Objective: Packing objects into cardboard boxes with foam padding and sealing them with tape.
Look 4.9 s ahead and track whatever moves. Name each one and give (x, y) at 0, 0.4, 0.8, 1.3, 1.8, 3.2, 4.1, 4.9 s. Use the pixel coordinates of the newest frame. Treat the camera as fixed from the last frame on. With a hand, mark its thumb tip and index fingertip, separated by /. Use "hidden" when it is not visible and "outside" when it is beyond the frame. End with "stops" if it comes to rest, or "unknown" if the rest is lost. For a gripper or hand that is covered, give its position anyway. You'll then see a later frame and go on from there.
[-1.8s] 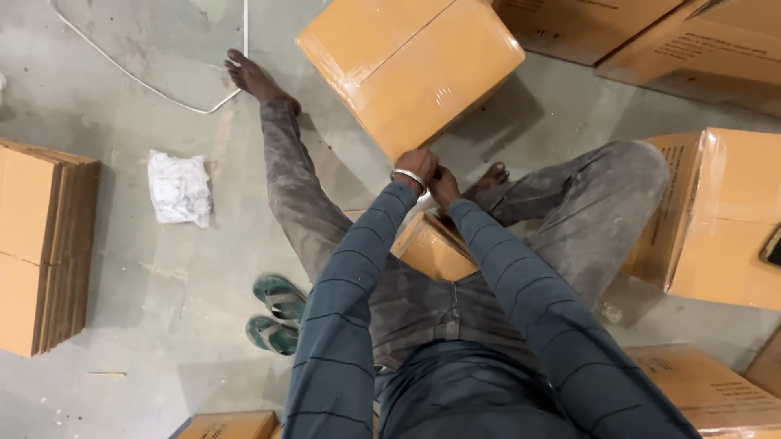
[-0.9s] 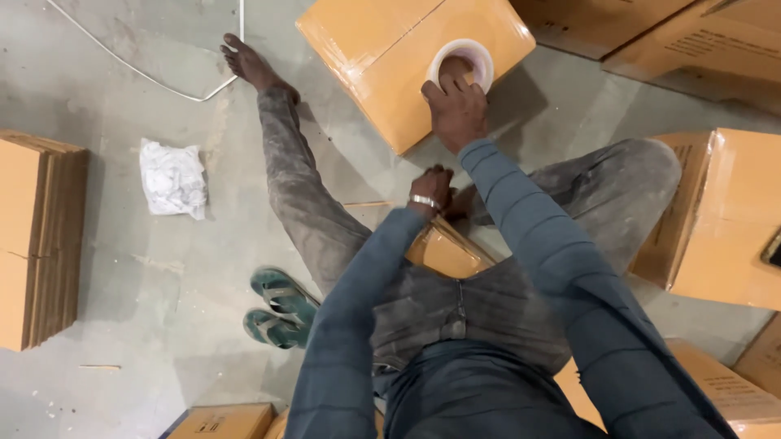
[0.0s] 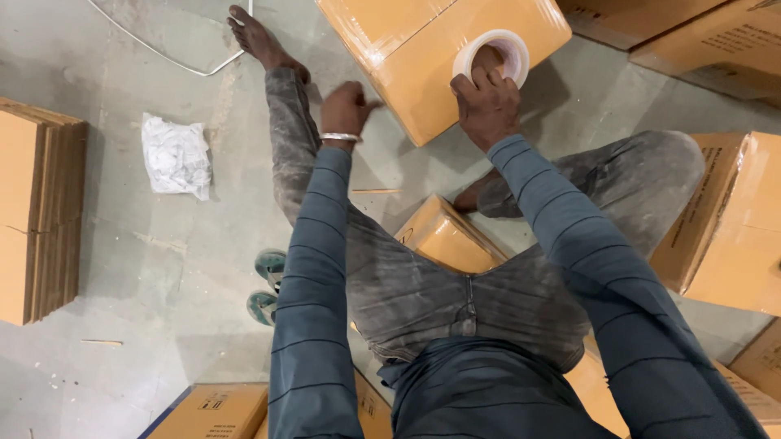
taped cardboard box: (433, 49) (433, 49) (433, 49) (418, 36) (423, 17) (348, 90) (367, 52) (356, 48)
roll of clear tape: (492, 62) (495, 66) (490, 73) (578, 92) (579, 78) (531, 79) (521, 92) (512, 102)
left hand: (387, 109)/(362, 106) (446, 144)/(418, 159) (431, 149)/(410, 158) (490, 117)/(477, 104) (489, 67)/outside (368, 22)/(320, 1) (435, 108)/(414, 55) (506, 77)/(501, 71)
right hand: (456, 89)/(459, 88) (459, 96)/(461, 91) (457, 102)/(457, 97) (569, 97)/(574, 84) (576, 78)/(584, 62) (531, 81)/(535, 64) (523, 91)/(523, 75) (513, 95)/(507, 70)

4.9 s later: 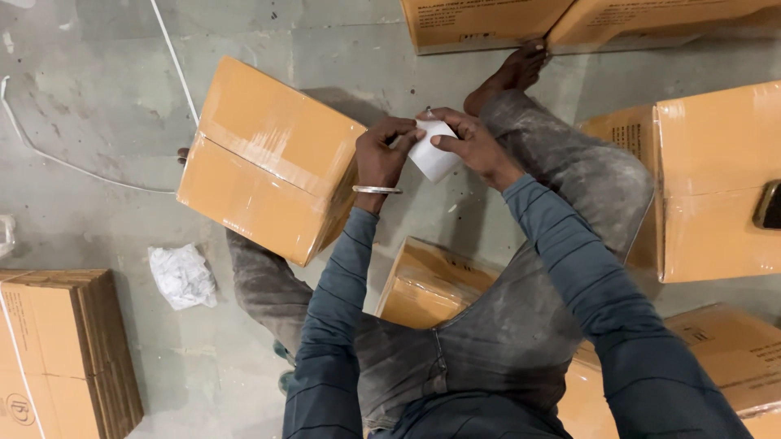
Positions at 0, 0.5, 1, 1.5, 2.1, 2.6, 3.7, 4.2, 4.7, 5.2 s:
taped cardboard box: (271, 159) (275, 157) (284, 159) (287, 162) (289, 162) (291, 160) (299, 154) (297, 176) stops
roll of clear tape: (433, 149) (412, 153) (398, 171) (398, 172) (395, 177) (393, 176) (404, 167) (317, 64) (301, 84) (422, 162)
left hand: (418, 131)/(413, 126) (379, 88)/(357, 89) (350, 105)/(329, 100) (347, 107)/(331, 104) (347, 110)/(334, 108) (340, 112)/(328, 102) (233, 144)/(195, 133) (267, 208)/(214, 207) (310, 103)/(275, 86) (296, 100)/(266, 88)
right hand: (432, 143)/(420, 121) (420, 155)/(432, 111) (410, 166)/(406, 147) (408, 171)/(405, 148) (405, 175)/(403, 152) (402, 175)/(401, 153) (405, 167)/(427, 138) (322, 70)/(327, 40) (311, 85)/(305, 54) (429, 150)/(423, 146)

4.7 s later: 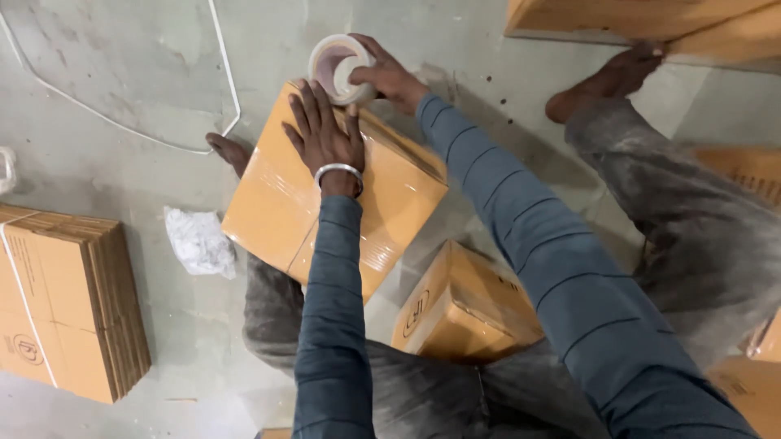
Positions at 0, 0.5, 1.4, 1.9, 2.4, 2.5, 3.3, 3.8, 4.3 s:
taped cardboard box: (333, 189) (332, 191) (344, 194) (345, 194) (337, 177) (337, 177) (326, 166) (315, 176) (319, 172)
roll of clear tape: (342, 69) (470, 172) (450, 212) (455, 221) (462, 211) (470, 212) (442, 108) (327, 48) (456, 124)
left hand: (353, 102)/(314, 77) (337, 94)/(301, 74) (381, 117)/(348, 90) (334, 82)/(314, 94) (483, 194)/(471, 152) (497, 217)/(496, 166) (268, 192)/(227, 200) (354, 112)/(316, 85) (334, 99)/(299, 75)
right hand: (354, 74)/(349, 31) (481, 160)/(474, 153) (454, 201)/(450, 193) (460, 207)/(457, 197) (474, 195)/(470, 184) (480, 199)/(469, 196) (453, 102)/(473, 85) (334, 60)/(339, 13) (463, 114)/(455, 90)

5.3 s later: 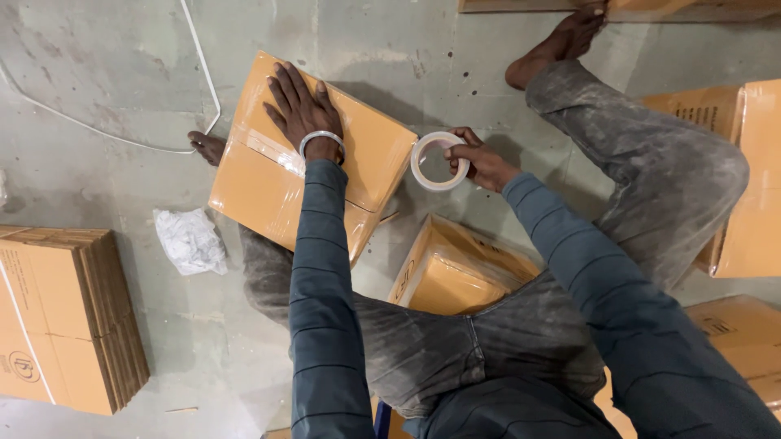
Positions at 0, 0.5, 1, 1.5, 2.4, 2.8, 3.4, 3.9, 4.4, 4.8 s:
taped cardboard box: (312, 159) (324, 177) (317, 168) (330, 164) (298, 147) (302, 142) (309, 155) (312, 158) (317, 169) (304, 152)
roll of clear tape: (439, 161) (443, 182) (441, 185) (447, 182) (312, 24) (387, 72) (438, 168) (427, 183) (427, 195) (425, 189)
left hand: (320, 84)/(286, 63) (318, 66)/(307, 67) (432, 139)/(395, 146) (293, 146)/(242, 130) (399, 140)/(358, 110) (379, 135)/(353, 108) (375, 137)/(352, 111) (384, 134)/(355, 109) (317, 63)/(292, 65) (423, 153)/(396, 148)
right hand: (448, 157)/(446, 138) (446, 171)/(448, 154) (445, 170)/(455, 151) (453, 171)/(464, 156) (318, 31)/outside (398, 63)/(397, 36) (452, 162)/(453, 141) (434, 177)/(441, 159) (435, 187)/(442, 164) (432, 180)/(442, 161)

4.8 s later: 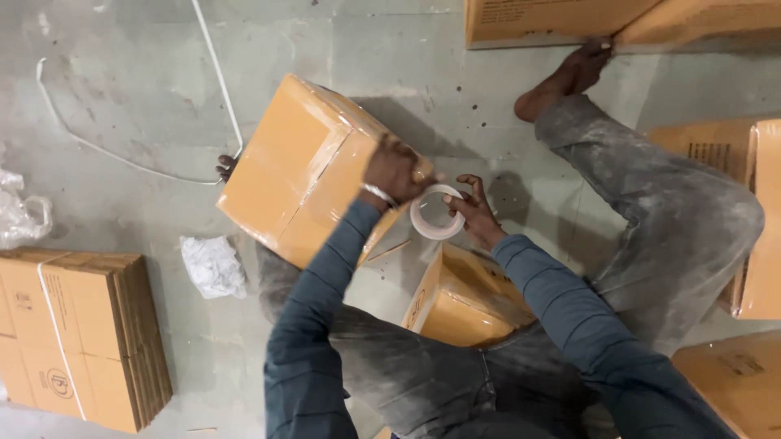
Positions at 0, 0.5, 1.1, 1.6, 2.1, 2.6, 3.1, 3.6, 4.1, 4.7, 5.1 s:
taped cardboard box: (317, 174) (330, 161) (278, 174) (288, 171) (294, 173) (300, 167) (323, 162) (313, 186) (317, 180) (308, 179) (301, 181)
roll of clear tape: (438, 211) (446, 191) (316, 58) (380, 115) (421, 181) (415, 195) (407, 210) (388, 232) (395, 225) (383, 236) (383, 241)
left hand: (436, 177)/(410, 170) (258, 163)/(221, 151) (344, 174)/(311, 150) (340, 146)/(315, 123) (336, 143)/(313, 120) (339, 135)/(315, 111) (338, 145)/(323, 119) (359, 152)/(343, 156) (396, 183)/(386, 184) (404, 195)/(396, 186) (396, 191)/(394, 187)
right hand: (446, 202)/(457, 183) (453, 190)/(472, 173) (318, 63)/(333, 28) (392, 107)/(390, 83) (431, 176)/(432, 156) (426, 189)/(427, 166) (417, 208)/(422, 184) (391, 225)/(398, 196) (422, 189)/(390, 207) (387, 209)/(379, 202) (387, 213)/(377, 204)

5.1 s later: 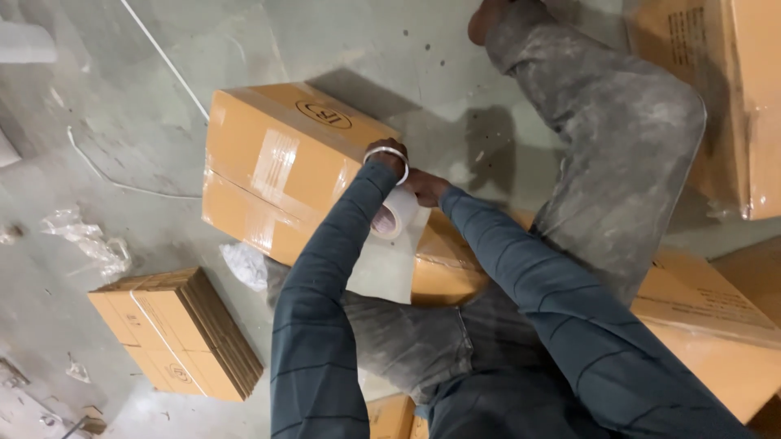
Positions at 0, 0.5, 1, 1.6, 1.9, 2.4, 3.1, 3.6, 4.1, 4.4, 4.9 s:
taped cardboard box: (297, 168) (291, 168) (267, 166) (274, 160) (269, 168) (326, 207) (410, 233) (441, 261) (450, 278) (516, 319) (516, 319)
roll of clear tape: (393, 213) (387, 213) (421, 156) (503, 79) (411, 116) (426, 79) (521, 121) (700, 129) outside outside outside
left hand: (398, 161)/(396, 156) (393, 167)/(389, 158) (370, 144)/(372, 129) (379, 220)/(381, 209) (226, 122)/(186, 109) (308, 156)/(289, 118) (379, 218)/(375, 163) (372, 193)/(376, 147) (360, 160)/(366, 123) outside outside
right hand: (391, 185)/(382, 177) (389, 190)/(379, 186) (427, 126)/(427, 135) (528, 38)/(519, 31) (437, 93)/(427, 79) (438, 50)/(437, 49) (513, 92)/(505, 73) (703, 96)/(705, 48) outside outside outside

